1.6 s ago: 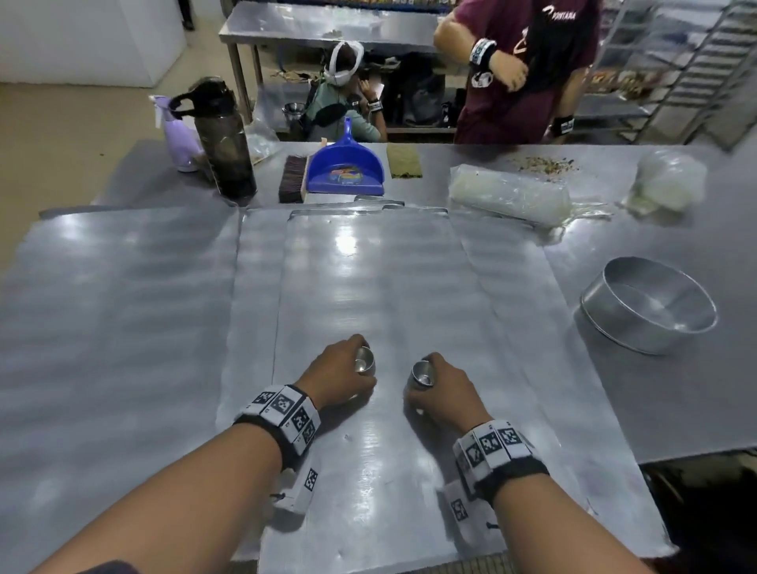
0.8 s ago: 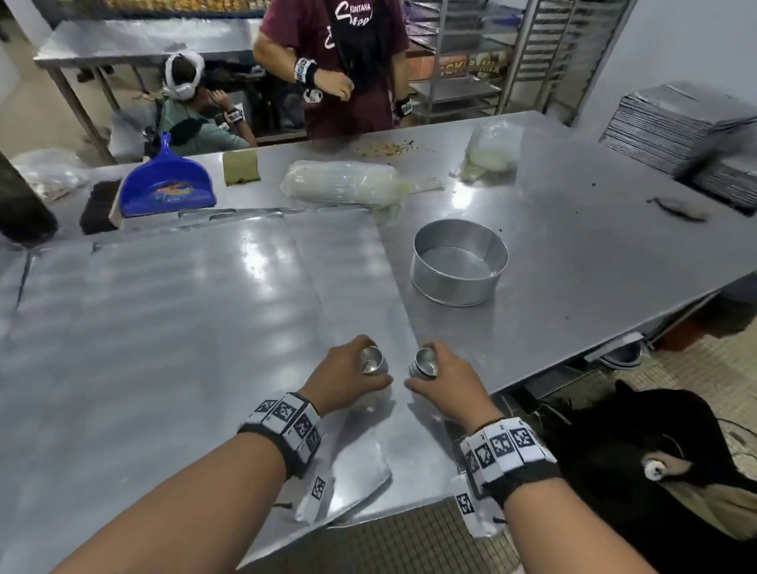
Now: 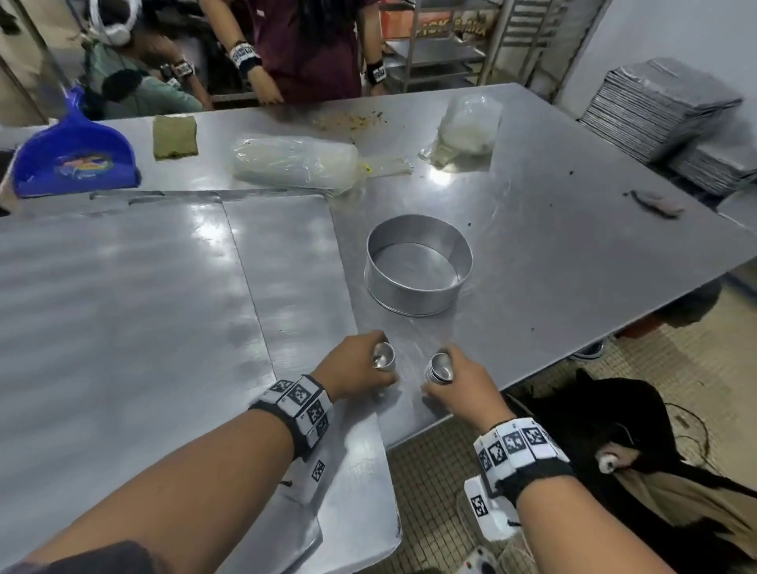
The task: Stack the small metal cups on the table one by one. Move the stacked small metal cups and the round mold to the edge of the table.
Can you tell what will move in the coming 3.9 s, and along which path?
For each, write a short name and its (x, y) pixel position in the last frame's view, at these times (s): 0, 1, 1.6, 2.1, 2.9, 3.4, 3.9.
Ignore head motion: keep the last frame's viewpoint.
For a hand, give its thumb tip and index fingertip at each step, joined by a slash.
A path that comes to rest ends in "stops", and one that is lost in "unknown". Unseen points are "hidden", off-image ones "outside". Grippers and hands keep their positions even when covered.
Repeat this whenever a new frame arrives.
stack of small metal cups: (383, 356) (467, 352) (475, 350) (463, 352) stops
stack of small metal cups: (441, 368) (484, 347) (487, 341) stops
round metal mold: (418, 264) (418, 264) (418, 264) (418, 264) (424, 270) (437, 283) (437, 289)
left hand: (397, 375)/(387, 351) (494, 366)/(465, 350) (504, 363)/(474, 349) (457, 375)/(442, 336) (429, 301)/(411, 299) (445, 323)/(428, 317) (425, 319)/(407, 305)
right hand: (423, 387)/(435, 360) (485, 373)/(478, 341) (487, 366)/(481, 334) (500, 358)/(488, 325) (475, 287)/(478, 279) (494, 308)/(496, 297) (474, 288)/(474, 277)

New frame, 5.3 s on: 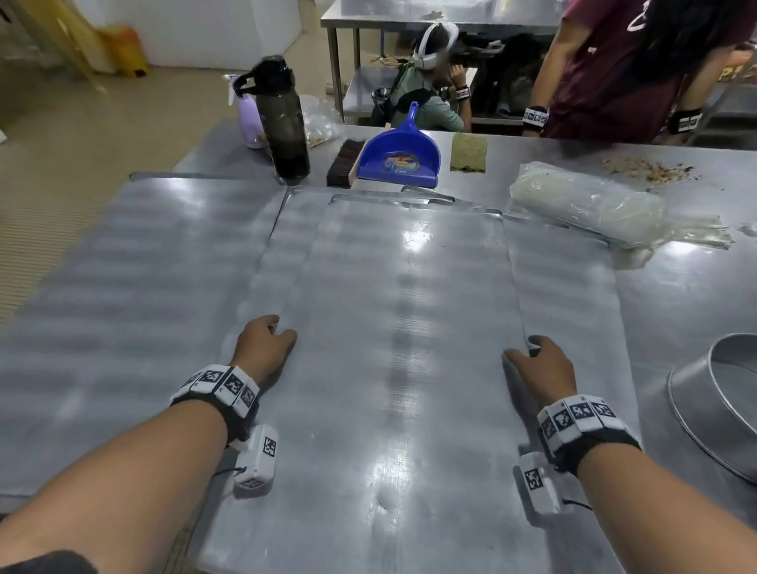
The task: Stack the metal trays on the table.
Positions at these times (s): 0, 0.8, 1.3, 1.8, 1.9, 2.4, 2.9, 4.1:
flat metal tray: (400, 355) (462, 354) (490, 357) (493, 354) (493, 353) (459, 351) (424, 353) (444, 389)
left hand: (296, 334)/(289, 328) (359, 319)/(353, 307) (392, 315)/(388, 305) (392, 315)/(387, 303) (389, 316)/(386, 303) (349, 324)/(354, 315) (313, 346)/(313, 337) (320, 450)/(296, 426)
right hand: (510, 353)/(529, 343) (576, 368)/(601, 357) (603, 383)/(630, 375) (604, 381)/(626, 372) (605, 384)/(627, 373) (572, 364)/(588, 353) (534, 356)/(545, 336) (560, 452)/(571, 421)

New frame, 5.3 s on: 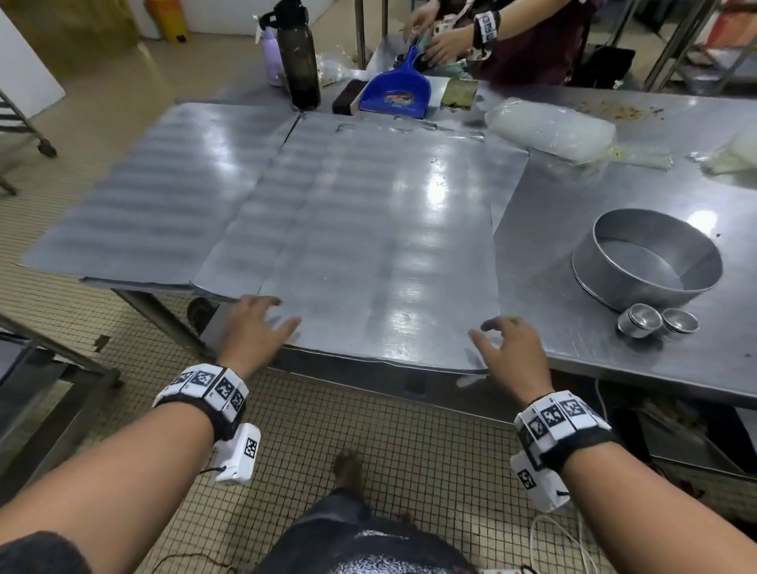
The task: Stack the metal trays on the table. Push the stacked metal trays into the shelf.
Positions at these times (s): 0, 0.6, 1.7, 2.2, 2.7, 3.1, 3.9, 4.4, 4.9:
flat metal tray: (390, 237) (396, 233) (406, 273) (409, 270) (407, 275) (380, 234) (132, 102) outside outside
left hand: (299, 321)/(282, 307) (285, 311)/(268, 299) (296, 321)/(290, 317) (299, 310)/(290, 311) (298, 306)/(282, 300) (271, 276)/(257, 268) outside outside outside
right hand: (471, 332)/(480, 328) (488, 333)/(507, 320) (517, 333)/(519, 341) (535, 311)/(538, 333) (516, 319)/(524, 325) (498, 273)/(506, 277) (293, 103)/(305, 102) (121, 115)/(142, 113) outside

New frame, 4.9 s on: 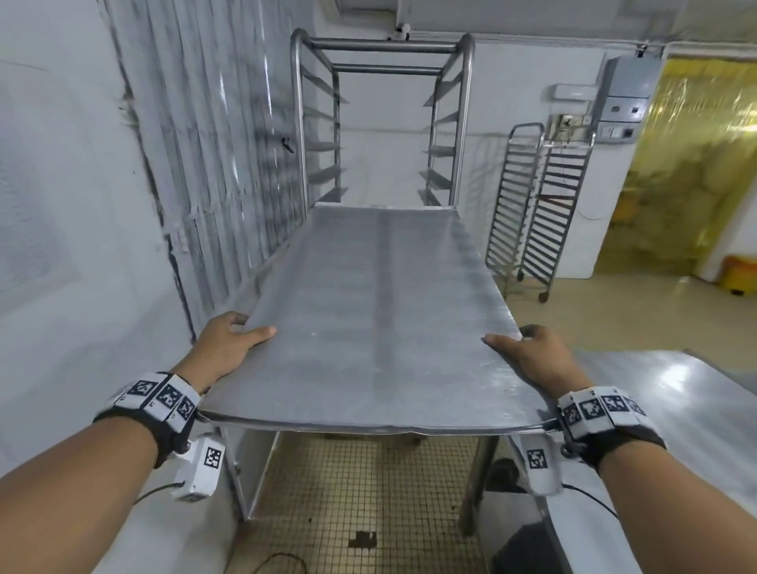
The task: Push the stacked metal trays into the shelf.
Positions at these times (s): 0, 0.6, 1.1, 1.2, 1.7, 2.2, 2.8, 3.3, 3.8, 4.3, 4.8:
flat metal tray: (383, 302) (363, 261) (384, 244) (384, 240) (378, 222) (378, 207) (382, 199) (383, 202) (380, 199) (375, 190) (373, 186)
left hand: (276, 327)/(259, 320) (288, 285)/(276, 284) (316, 268)/(299, 268) (318, 266)/(301, 266) (322, 243)/(309, 242) (329, 224)/(321, 229) (348, 217)/(338, 228) (352, 240)/(349, 242) (353, 237)/(350, 238) (356, 222)/(352, 222) (358, 210)/(355, 213)
right hand: (486, 336)/(509, 340) (444, 288)/(460, 295) (447, 268)/(460, 274) (447, 265)/(460, 269) (429, 244)/(446, 252) (432, 225)/(443, 227) (418, 222)/(426, 229) (410, 242)/(413, 244) (410, 239)/(413, 238) (405, 222)/(408, 224) (400, 212)/(401, 217)

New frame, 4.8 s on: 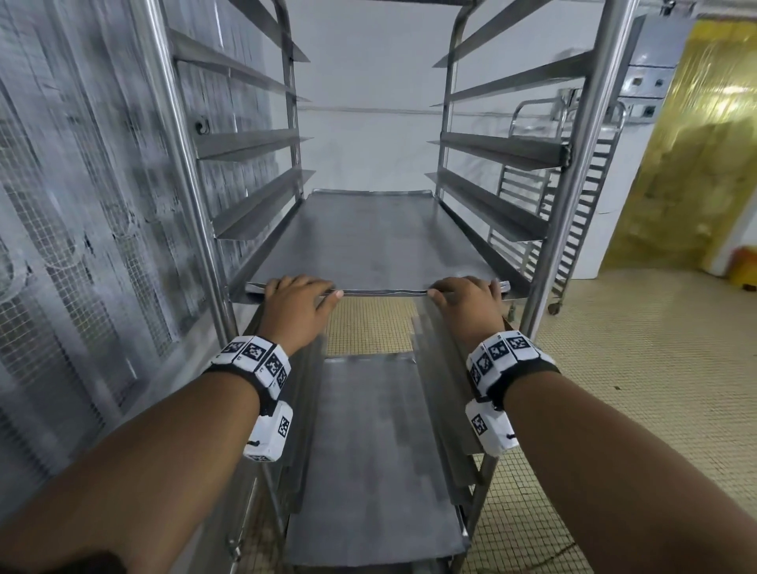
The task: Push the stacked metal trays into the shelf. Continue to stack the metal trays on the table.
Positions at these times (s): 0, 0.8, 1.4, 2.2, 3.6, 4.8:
flat metal tray: (371, 238) (476, 257) hidden hidden hidden hidden
left hand: (338, 289)/(332, 286) (727, 517)/(704, 501) unknown
right hand: (431, 287)/(430, 290) outside unknown

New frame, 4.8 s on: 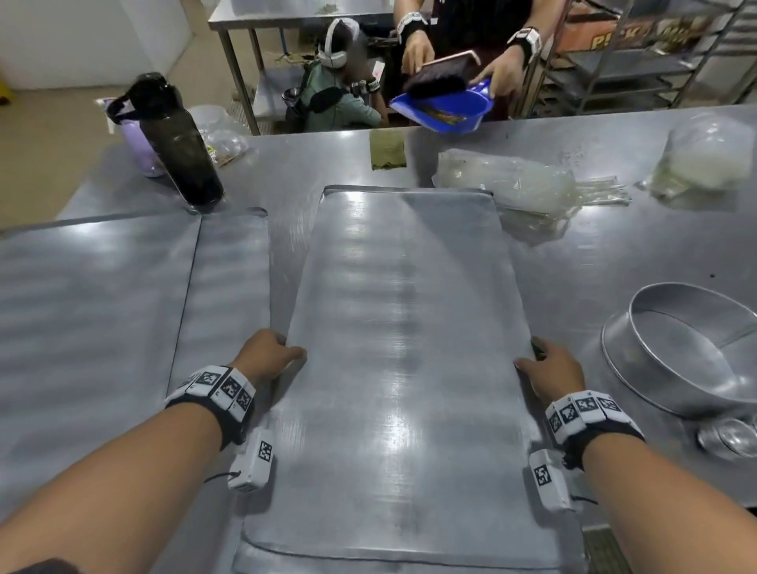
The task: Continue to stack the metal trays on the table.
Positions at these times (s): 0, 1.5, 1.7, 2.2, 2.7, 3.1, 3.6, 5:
flat metal tray: (408, 355) (465, 430) (515, 490) (540, 539) (505, 502) outside outside outside
flat metal tray: (408, 379) (408, 379) (408, 379) (441, 381) (434, 368) (452, 436) (447, 439) (434, 413)
left hand: (304, 353)/(290, 362) (374, 543)/(349, 531) outside outside outside/(295, 559) outside outside outside/(282, 553)
right hand: (517, 362)/(525, 345) (588, 549)/(601, 532) outside outside outside/(639, 523) outside outside/(639, 566) (659, 542)/(657, 524)

